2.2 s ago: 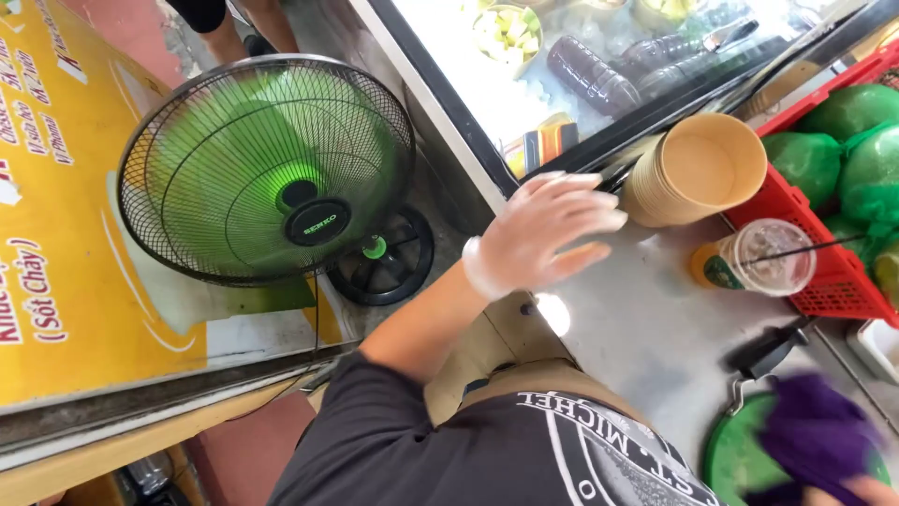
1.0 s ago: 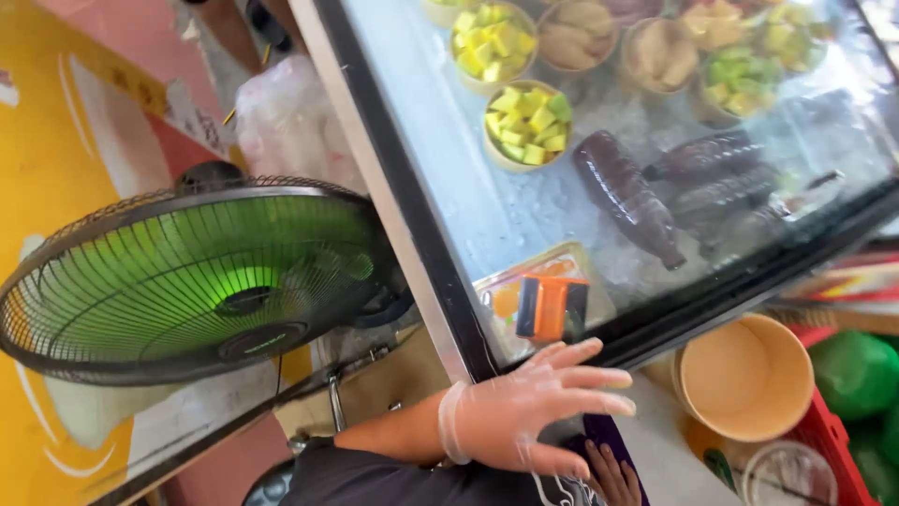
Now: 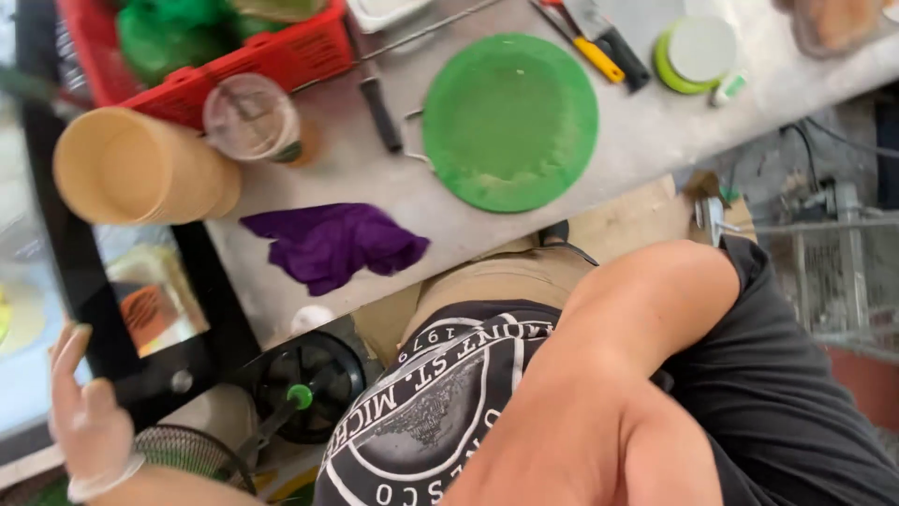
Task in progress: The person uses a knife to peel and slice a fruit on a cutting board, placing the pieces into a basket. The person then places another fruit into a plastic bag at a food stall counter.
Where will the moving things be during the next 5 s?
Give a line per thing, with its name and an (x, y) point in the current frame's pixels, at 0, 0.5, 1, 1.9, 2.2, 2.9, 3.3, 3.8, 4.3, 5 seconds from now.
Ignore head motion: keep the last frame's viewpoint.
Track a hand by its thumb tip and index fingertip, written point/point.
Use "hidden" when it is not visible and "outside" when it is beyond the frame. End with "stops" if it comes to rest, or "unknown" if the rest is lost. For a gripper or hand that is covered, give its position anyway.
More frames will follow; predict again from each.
green kitchen scale: (698, 56) (649, 102) (683, 176) stops
pomelo: hidden (193, 30) (193, 30) (193, 30) (153, 15) (425, 240) (427, 250) (462, 247) (451, 262) (451, 262)
clear plastic wrap: hidden (189, 19) (189, 19) (189, 19) outside (424, 232) (423, 242) (461, 237) (449, 256) (449, 256)
left hand: (93, 379)/(82, 344) (322, 293)/(279, 263) (403, 287)/(364, 258) (85, 48)/(31, 0) (74, 8)/outside (438, 288)/(395, 222) (443, 293)/(398, 221) (464, 274)/(438, 251) (380, 140)/(384, 147) (363, 105)/(382, 112)

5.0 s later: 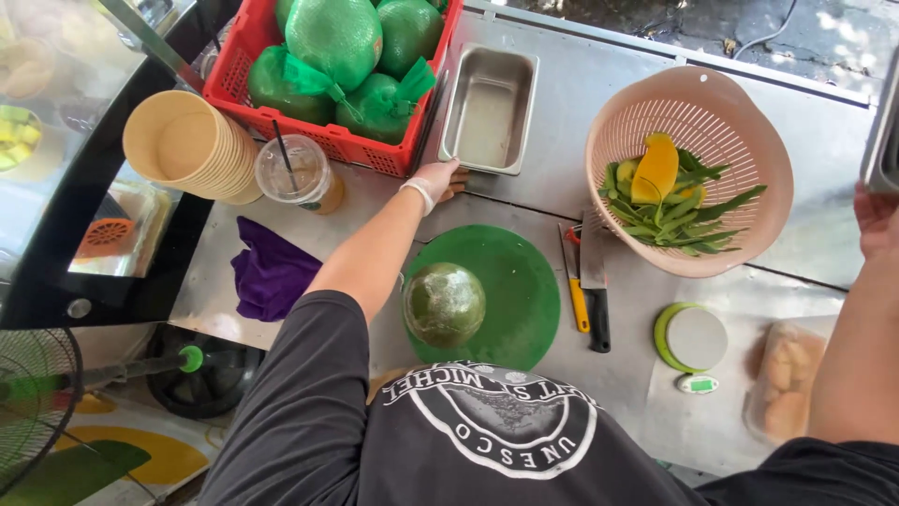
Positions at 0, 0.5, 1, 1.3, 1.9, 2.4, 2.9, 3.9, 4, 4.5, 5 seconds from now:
pomelo: (444, 304) (444, 304) (444, 304) (476, 296) (456, 305) (462, 308) (483, 312) (434, 266) (445, 261) (488, 273) (522, 277)
clear plastic wrap: (444, 298) (444, 298) (444, 298) (474, 286) (459, 288) (465, 292) (477, 290) (498, 290) (495, 294) (717, 194) (693, 198)
steel pan with utensils: (885, 134) (554, 75) (508, 127) stops
left hand: (458, 158)/(469, 170) (379, 256)/(408, 256) (410, 312)/(420, 295) (493, 318)/(472, 262) (472, 309)/(466, 290) (481, 318)/(480, 308) (425, 322)/(419, 321) (444, 231)/(447, 210) (451, 245)/(446, 211) (476, 288)/(480, 246) (528, 302)/(532, 235)
right hand: outside/(882, 139) (553, 128)/(539, 129) (496, 235)/(490, 209) (498, 275)/(500, 250) (485, 297)/(474, 288) (489, 299)/(488, 298) (507, 325)/(533, 323) (524, 299)/(534, 270) (519, 316)/(528, 296) (754, 191)/(753, 188) (727, 199)/(733, 189)

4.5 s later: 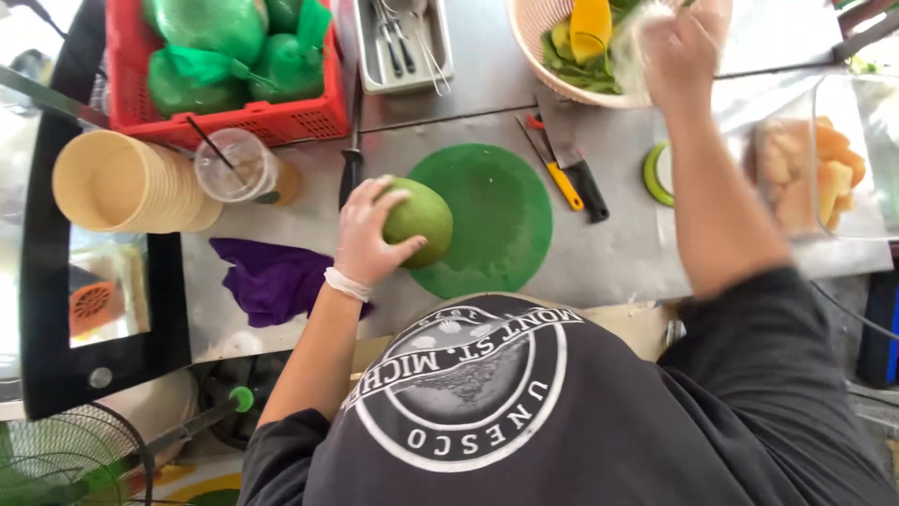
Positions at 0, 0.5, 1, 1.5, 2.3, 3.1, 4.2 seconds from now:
pomelo: (412, 222) (442, 215) (464, 208) (440, 223) (434, 228) (458, 210) (440, 225)
clear plastic wrap: (635, 49) (605, 63) stops
large black-handled knife: (570, 157) (570, 157) (552, 151) (482, 172) (453, 190) (522, 230) hidden
left hand: (417, 240)/(404, 196) (471, 236)/(450, 165) (467, 248)/(452, 165) (446, 256)/(413, 192) (452, 259)/(408, 188) (468, 247)/(426, 179) (447, 267)/(420, 193)
right hand: (681, 32)/(680, 29) (652, 51)/(656, 38) (575, 209)/(577, 198) (495, 228)/(497, 222) (481, 232)/(499, 231) (523, 246)/(534, 238) (513, 160)/(515, 150)

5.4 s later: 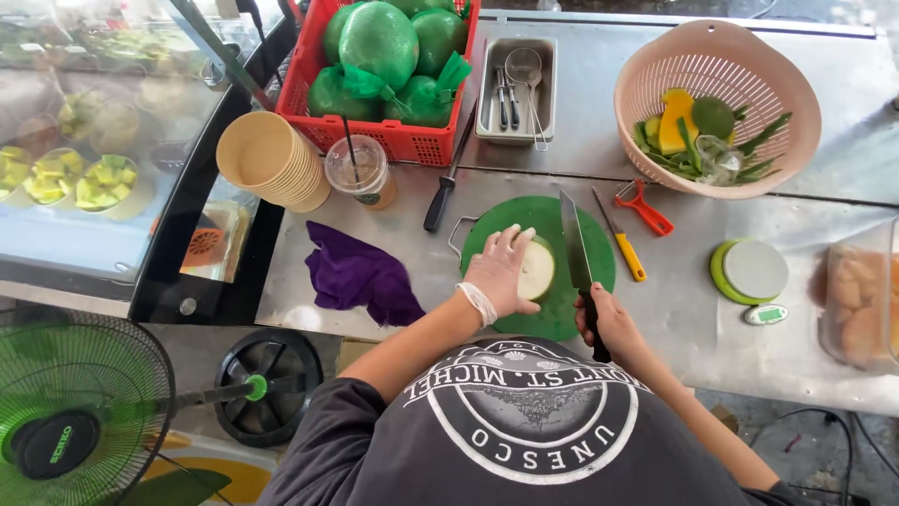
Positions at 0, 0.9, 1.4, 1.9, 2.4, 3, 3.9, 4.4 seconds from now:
pomelo: (523, 267) (527, 263) (527, 268) (521, 262) (519, 262) (521, 264) (504, 255) (509, 261)
large black-handled knife: (580, 267) (566, 260) (573, 271) (549, 286) (525, 249) (546, 267) (540, 266) (525, 251)
left hand: (535, 312)/(529, 230) (543, 302)/(518, 221) (542, 309)/(517, 228) (538, 309)/(496, 226) (533, 305)/(503, 233) (532, 308)/(504, 229) (516, 296)/(487, 210) (522, 299)/(491, 228)
right hand: (597, 285)/(579, 307) (587, 293)/(577, 305) (591, 304)/(583, 317) (580, 329)/(586, 325) (555, 297)/(567, 310) (558, 283)/(562, 313) (565, 314)/(572, 328) (547, 294)/(558, 306)

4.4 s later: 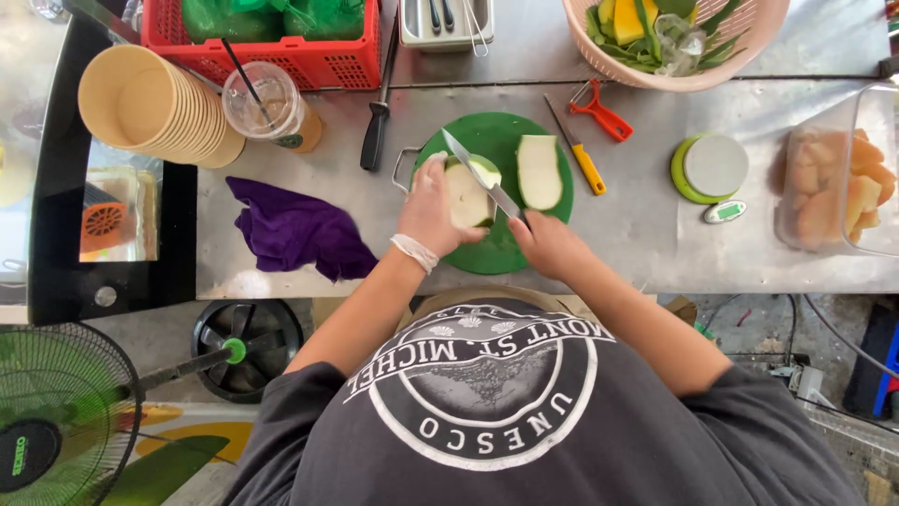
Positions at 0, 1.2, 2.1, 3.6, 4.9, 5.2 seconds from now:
pomelo: (465, 194) (456, 190) (447, 200) (435, 188) stops
large black-handled knife: (485, 179) (464, 184) (507, 194) (454, 179) (440, 158) (484, 188)
left hand: (484, 235)/(440, 157) (478, 227)/(438, 156) (470, 239)/(432, 149) (474, 214)/(436, 158) (469, 222)/(425, 159) (467, 226)/(421, 159)
right hand: (512, 224)/(525, 234) (498, 219)/(520, 225) (528, 227)/(539, 252) (488, 211)/(514, 223) (477, 191)/(492, 209) (500, 200)/(511, 233)

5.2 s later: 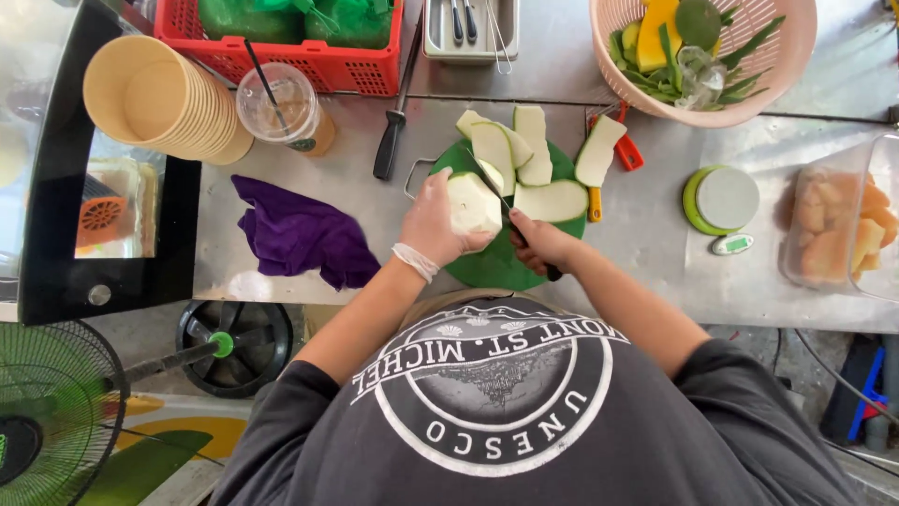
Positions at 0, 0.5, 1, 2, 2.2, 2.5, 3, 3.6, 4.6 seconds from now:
pomelo: (468, 207) (464, 210) (463, 209) (500, 204) (500, 204) (500, 204) (500, 204) (500, 204) (470, 189)
large black-handled knife: (501, 201) (508, 225) (499, 216) (536, 138) (547, 141) (751, 38) (582, 132) (814, 41) (538, 174)
bunch of pomelo rind slices: (520, 169) (520, 169) (520, 169) (508, 157) (522, 157) (680, 28) (700, 18) stops
pomelo rind strip: (598, 150) (598, 150) (598, 150) (598, 150) (598, 150) (598, 150) (607, 140) outside hidden
pomelo rind strip: (532, 143) (532, 143) (532, 143) (532, 143) (532, 143) (532, 143) (511, 136) outside hidden
left hand: (486, 238)/(444, 169) (486, 245)/(451, 164) (484, 242)/(446, 176) (470, 183)/(486, 124) (496, 182)/(511, 119) (630, 72)/outside (489, 142)/(502, 120) (534, 145)/(473, 66) (470, 229)/(452, 150)
right hand: (517, 214)/(525, 247) (545, 260)/(557, 274) (517, 234)/(526, 267) (506, 190)/(531, 177) (519, 184)/(538, 171) (683, 62)/(708, 65) (574, 180)/(600, 156) (744, 84)/(733, 88) (554, 214)/(546, 223)

